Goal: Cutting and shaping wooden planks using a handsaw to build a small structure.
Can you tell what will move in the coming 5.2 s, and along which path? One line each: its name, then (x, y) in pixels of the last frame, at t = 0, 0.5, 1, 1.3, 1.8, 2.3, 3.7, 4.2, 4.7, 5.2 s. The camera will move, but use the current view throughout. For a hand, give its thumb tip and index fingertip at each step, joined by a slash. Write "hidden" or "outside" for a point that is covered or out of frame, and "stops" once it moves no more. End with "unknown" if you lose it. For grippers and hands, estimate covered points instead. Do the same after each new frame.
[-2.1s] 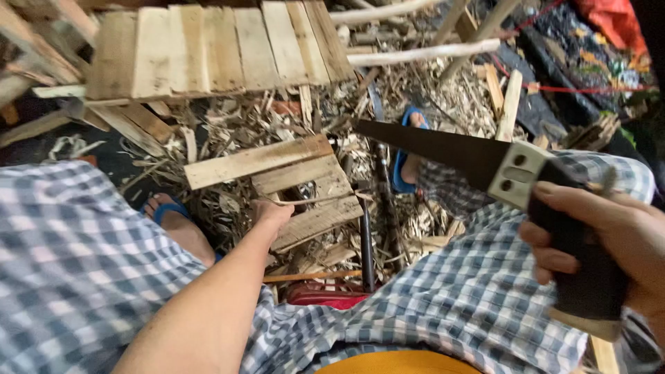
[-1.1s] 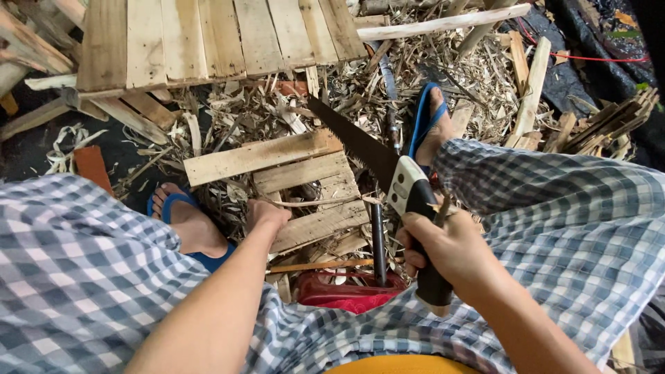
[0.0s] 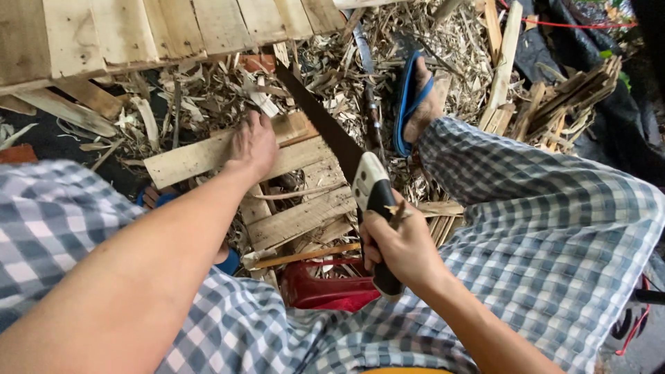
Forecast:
handsaw with black and white handle: (353, 161) (331, 164) (336, 165) (330, 169) (332, 159) (319, 160) (319, 161) (317, 163) (345, 161) (330, 167)
long pale wooden plank: (226, 150) (225, 144) (224, 143) (220, 146) (217, 137) (210, 141) (213, 141) (213, 140) (217, 141) (218, 139)
left hand: (270, 148)/(259, 124) (254, 115)/(244, 108) (258, 135)/(255, 124) (254, 137)/(252, 128) (256, 131)/(254, 123) (261, 145)/(252, 123) (142, 144)/(138, 151) (152, 155)/(138, 147) (165, 159)/(149, 150) (159, 158)/(150, 153)
right hand: (369, 216)/(364, 212) (358, 232)/(355, 194) (360, 221)/(354, 185) (345, 218)/(337, 191) (347, 210)/(341, 179) (331, 213)/(328, 190) (333, 217)/(330, 193) (327, 220)/(324, 183) (357, 204)/(352, 202) (348, 228)/(344, 188)

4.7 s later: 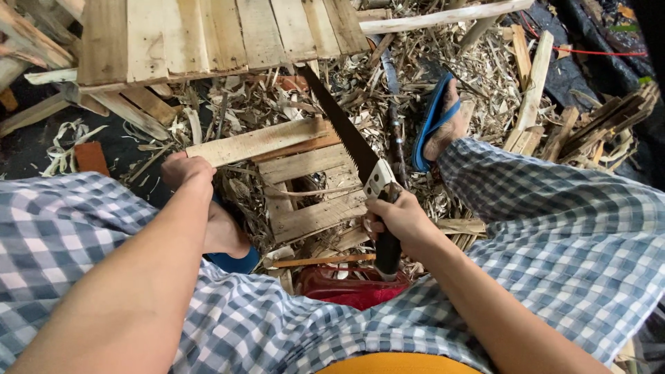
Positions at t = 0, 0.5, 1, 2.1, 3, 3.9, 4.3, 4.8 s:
handsaw with black and white handle: (366, 164) (352, 168) (353, 173) (352, 175) (352, 176) (344, 160) (348, 160) (352, 165)
long pale wooden plank: (256, 141) (255, 141) (253, 141) (252, 139) (245, 160) (241, 163) (247, 162) (241, 161)
left hand: (203, 161)/(191, 152) (198, 159)/(191, 155) (198, 159)/(186, 154) (196, 154)/(188, 151) (290, 130)/(283, 141) (289, 126)/(285, 139) (292, 126)/(287, 140) (283, 129)/(282, 143)
right hand: (374, 203)/(370, 202) (366, 223)/(364, 189) (359, 217)/(363, 201) (361, 223)/(362, 206) (366, 216)/(361, 207) (353, 193)/(349, 180) (355, 195)/(350, 183) (364, 203)/(360, 187)

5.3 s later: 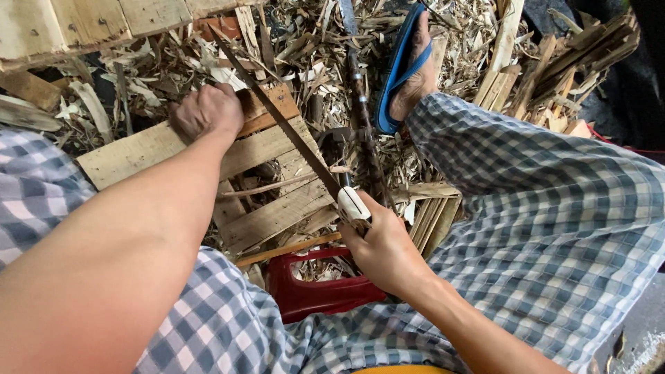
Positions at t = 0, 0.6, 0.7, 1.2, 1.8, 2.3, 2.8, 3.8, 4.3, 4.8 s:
handsaw with black and white handle: (324, 175) (322, 176) (305, 160) (301, 145) (335, 183) (320, 165) (333, 186) (338, 182) (339, 191) (304, 146)
right hand: (344, 231)/(338, 196) (343, 229)/(335, 196) (321, 207)/(318, 180) (318, 197)/(315, 168) (358, 246)/(351, 220) (338, 209)/(335, 189) (355, 247)/(348, 216) (359, 243)/(352, 221) (359, 253)/(349, 230) (314, 195)/(312, 174)

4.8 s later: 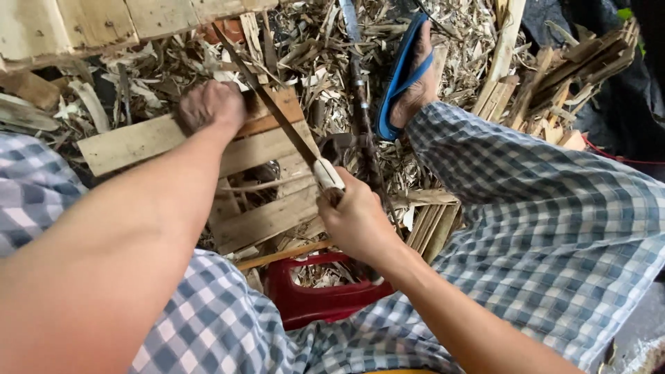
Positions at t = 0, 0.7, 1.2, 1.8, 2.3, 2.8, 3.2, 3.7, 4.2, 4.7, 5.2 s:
handsaw with black and white handle: (306, 153) (304, 149) (303, 151) (311, 133) (326, 175) (317, 172) (331, 185) (327, 183) (320, 171) (312, 153) (307, 141)
long pale wooden plank: (168, 131) (171, 130) (177, 139) (188, 132) (179, 131) (177, 134) (176, 131) (172, 129) (177, 130) (184, 132) (188, 128)
left hand: (229, 83)/(225, 99) (233, 91)/(224, 90) (231, 89)/(229, 109) (237, 90)/(239, 104) (234, 86)/(229, 99) (230, 87)/(228, 105) (232, 85)/(229, 102) (229, 81)/(226, 98) (227, 89)/(231, 103) (232, 82)/(236, 96) (239, 86)/(238, 98)
right hand: (315, 201)/(313, 180) (311, 193)/(311, 171) (313, 199)/(312, 179) (312, 178)/(311, 163) (340, 226)/(333, 200) (329, 214)/(327, 191) (339, 228)/(337, 215) (342, 225)/(339, 208) (336, 213)/(331, 198) (324, 200)/(325, 182) (325, 187)/(327, 153)

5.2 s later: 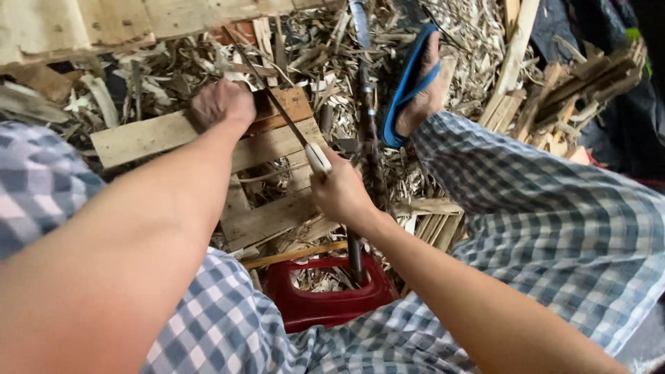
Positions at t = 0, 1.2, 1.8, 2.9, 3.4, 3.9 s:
handsaw with black and white handle: (301, 140) (321, 194) (290, 137) (307, 173) (322, 194) (325, 202)
long pale wooden plank: (182, 127) (162, 132) (175, 129) (170, 135) stops
left hand: (234, 86)/(233, 98) (217, 86)/(219, 98) (226, 86)/(227, 101) (224, 89)/(224, 106) (220, 91)/(224, 107) (219, 87)/(221, 102)
right hand: (319, 186)/(322, 152) (337, 242)/(330, 223) (299, 185)/(300, 167) (316, 219)/(321, 187) (331, 239)/(325, 214) (339, 243)/(335, 220)

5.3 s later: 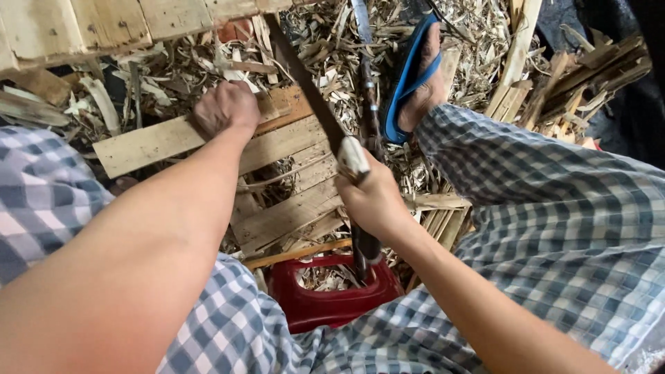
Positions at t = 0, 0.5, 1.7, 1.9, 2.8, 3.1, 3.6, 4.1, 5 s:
handsaw with black and white handle: (332, 129) (324, 171) (329, 180) (327, 179) (331, 173) (333, 177) (331, 172) stops
long pale wooden plank: (187, 132) (181, 133) (189, 126) (188, 122) (191, 111) (192, 112) (183, 120) (193, 127) (185, 126)
left hand: (232, 84)/(236, 100) (227, 88)/(231, 101) (227, 65)/(229, 69) (195, 53)/(193, 52) (92, 123)/(96, 128) (238, 73)/(226, 70) (256, 84)/(248, 89) (252, 87)/(245, 91) (250, 88)/(245, 92)
right hand: (333, 189)/(333, 175) (340, 221)/(334, 194) (340, 233)/(335, 198) (340, 235)/(337, 201) (343, 232)/(341, 210) (343, 228)/(340, 207) (346, 219)/(339, 213) (343, 216)/(334, 204) (340, 219)/(340, 199)

